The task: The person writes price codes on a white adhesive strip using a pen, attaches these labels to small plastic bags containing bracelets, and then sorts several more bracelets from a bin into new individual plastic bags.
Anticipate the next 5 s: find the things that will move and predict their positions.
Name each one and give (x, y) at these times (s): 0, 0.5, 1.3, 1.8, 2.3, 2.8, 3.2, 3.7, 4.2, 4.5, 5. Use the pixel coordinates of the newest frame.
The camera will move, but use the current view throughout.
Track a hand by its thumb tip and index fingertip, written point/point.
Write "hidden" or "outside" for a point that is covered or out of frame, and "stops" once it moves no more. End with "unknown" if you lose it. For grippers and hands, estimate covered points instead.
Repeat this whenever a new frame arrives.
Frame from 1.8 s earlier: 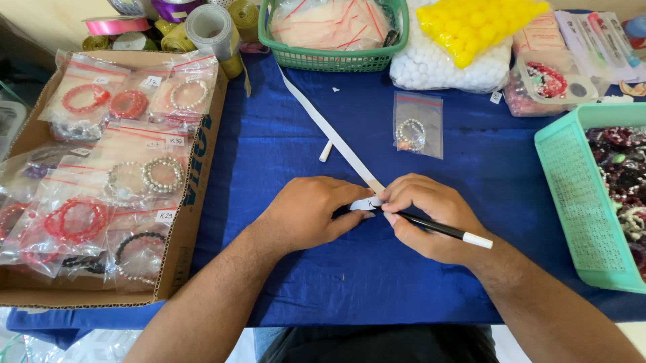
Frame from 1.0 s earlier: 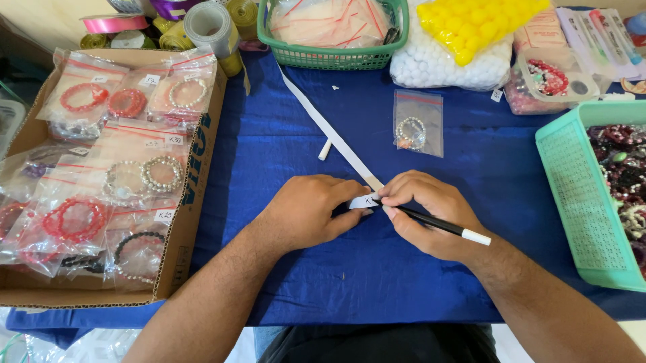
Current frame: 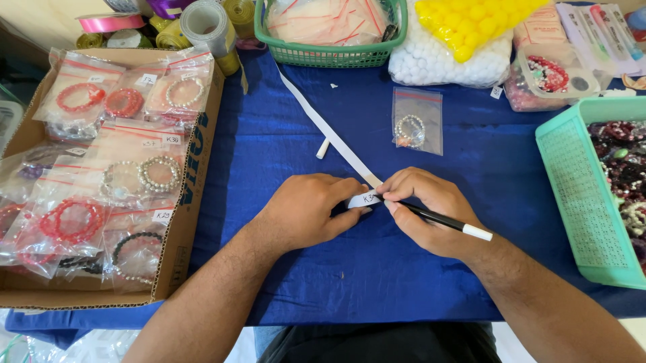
black marker pen: (435, 217) (469, 197) (481, 161) (504, 166) stops
white label tape roll: (360, 201) (362, 200) (365, 196) (363, 186) (365, 179) (362, 175) (351, 177) stops
zip bag with silver bead bracelet: (418, 121) (418, 121) (418, 121) (418, 121) (418, 121) (418, 121) (418, 121) (418, 121) (425, 124) (437, 121) (366, 179)
white price label marked K38: (369, 199) (370, 199) (371, 197) (371, 187) (375, 184) (375, 187) (425, 140) (453, 107) (460, 104) (465, 102) (389, 177)
left hand: (360, 214)/(361, 194) (360, 214)/(361, 193) (361, 211)/(365, 191) (360, 206)/(365, 179) (358, 206)/(366, 175) (358, 196)/(364, 172) (349, 198)/(357, 180) (353, 206)/(357, 179) (354, 206)/(357, 180) (366, 204)/(364, 181) (356, 178)/(363, 173)
right hand: (392, 207)/(392, 201) (425, 169)/(425, 159) (501, 165)/(475, 132) (369, 204)/(381, 180) (373, 193)/(384, 176) (376, 196)/(384, 187) (418, 150)/(436, 131) (435, 140)/(459, 117) (436, 134)/(460, 111) (439, 136)/(470, 117) (394, 209)/(405, 185)

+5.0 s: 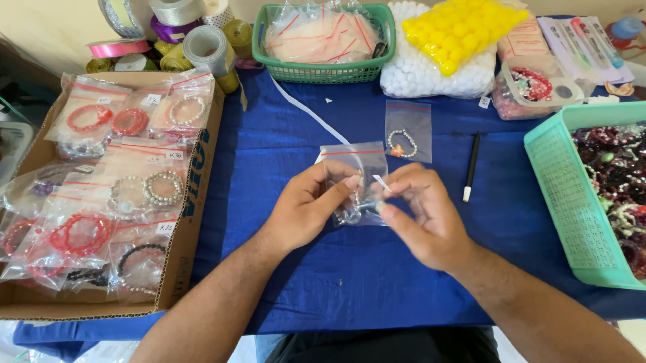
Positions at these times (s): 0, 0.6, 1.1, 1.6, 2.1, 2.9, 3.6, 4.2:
zip bag with silver bead bracelet: (356, 185) (362, 199) (362, 204) (364, 200) (366, 202) (365, 196) (367, 189) (368, 181)
white price label marked K38: (381, 183) (383, 181) (385, 184) (385, 179) (390, 186) (389, 183) (394, 176) (397, 173)
left hand: (350, 186)/(357, 180) (360, 196)/(374, 182) (361, 197)/(372, 190) (360, 196)/(369, 198) (364, 205)/(368, 204) (358, 207)/(365, 194) (355, 204)/(363, 186) (359, 212)/(361, 181)
right hand: (386, 213)/(395, 190) (399, 180)/(392, 181) (396, 183)/(400, 182) (392, 182)/(411, 169) (385, 190)/(406, 166) (400, 173)/(413, 158) (405, 167)/(420, 152) (408, 165)/(425, 150)

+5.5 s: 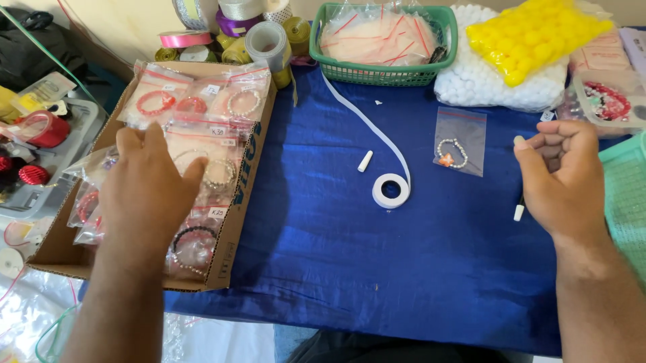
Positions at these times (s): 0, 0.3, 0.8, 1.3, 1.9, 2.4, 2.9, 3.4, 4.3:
black marker pen: (522, 197) (522, 197) (532, 176) (520, 169) (465, 200) (471, 199) (529, 214) (494, 225) (488, 221)
white label tape roll: (391, 191) (391, 191) (397, 183) (407, 202) (410, 206) (411, 205) (410, 205) (406, 206) (404, 206)
left hand: (206, 165)/(159, 131) (348, 205)/(333, 168) (381, 203)/(383, 172) (401, 216)/(402, 198) (401, 220)/(409, 200) stops
right hand: (518, 143)/(545, 133) (530, 164)/(566, 145) (527, 167)/(520, 162) (491, 168)/(489, 158) (422, 222)/(421, 197) (427, 216)/(427, 196) (477, 199)/(444, 203) (433, 217)/(433, 211) (431, 220)/(431, 214)

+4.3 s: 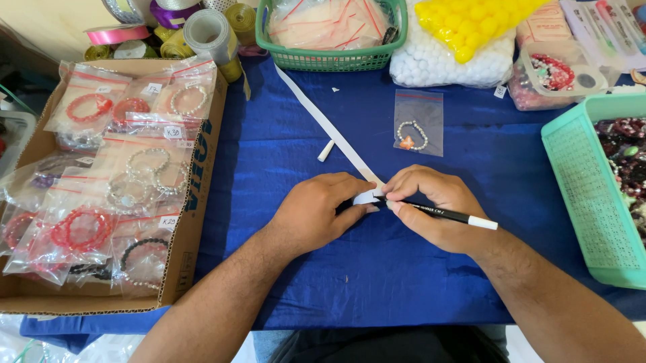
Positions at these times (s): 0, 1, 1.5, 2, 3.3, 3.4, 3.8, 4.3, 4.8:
black marker pen: (438, 212) (441, 208) (439, 209) (441, 209) (492, 137) (497, 134) (483, 151) (498, 151) (498, 151)
right hand: (396, 208)/(395, 202) (399, 201)/(399, 198) (398, 203)/(398, 199) (400, 203)/(400, 200) (478, 124)/(486, 110) (494, 133)/(493, 108) (498, 153)/(479, 123) (377, 200)/(388, 182) (377, 195)/(384, 179)

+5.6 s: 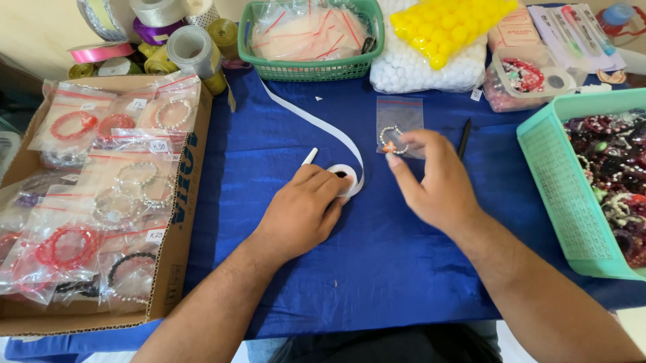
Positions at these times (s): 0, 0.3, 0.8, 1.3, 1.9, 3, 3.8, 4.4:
zip bag with orange-charm bead bracelet: (400, 127) (399, 129) (389, 163) (374, 173) (355, 202) (362, 202) (103, 167) (90, 213)
white price label marked K40: (398, 138) (400, 126) (407, 117) (397, 135) (388, 183) (383, 184) (143, 140) hidden
left hand: (342, 202)/(348, 182) (342, 208)/(346, 186) (346, 209)/(344, 188) (351, 194)/(335, 166) (345, 181)/(352, 180) (348, 184)/(360, 178) (111, 169)/(70, 137) (232, 180)/(215, 141)
right hand: (391, 162)/(400, 143) (397, 163)/(409, 129) (402, 160)/(411, 119) (398, 177)/(404, 140) (397, 206)/(396, 177) (389, 189)/(412, 178) (390, 188)/(398, 170) (384, 184)/(392, 166)

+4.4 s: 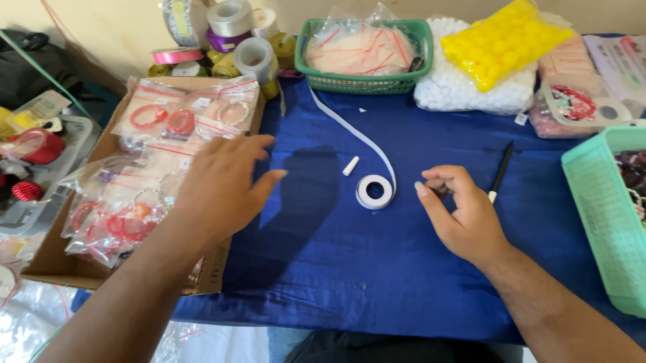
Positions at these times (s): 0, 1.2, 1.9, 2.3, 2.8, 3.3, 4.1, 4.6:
black marker pen: (501, 173) (447, 183) (441, 187) (441, 188) (523, 155) (517, 164) (526, 156) (558, 163)
white label tape roll: (374, 191) (374, 191) (374, 191) (374, 191) (374, 191) (302, 166) (301, 145) (301, 145)
small white pen cap: (350, 165) (377, 164) (390, 171) (392, 175) (489, 135) (491, 141) (508, 135) (541, 133)
left hand: (279, 175)/(268, 139) (371, 161)/(375, 155) (382, 171)/(388, 165) (386, 177)/(392, 170) (383, 211)/(381, 176) (315, 166)/(298, 155) (380, 172)/(373, 147) (400, 201)/(399, 174)
right hand: (421, 193)/(430, 176) (434, 184)/(442, 178) (427, 193)/(435, 184) (425, 195)/(434, 186) (510, 152)/(526, 157) (510, 163)/(526, 167) (515, 157)/(536, 153) outside

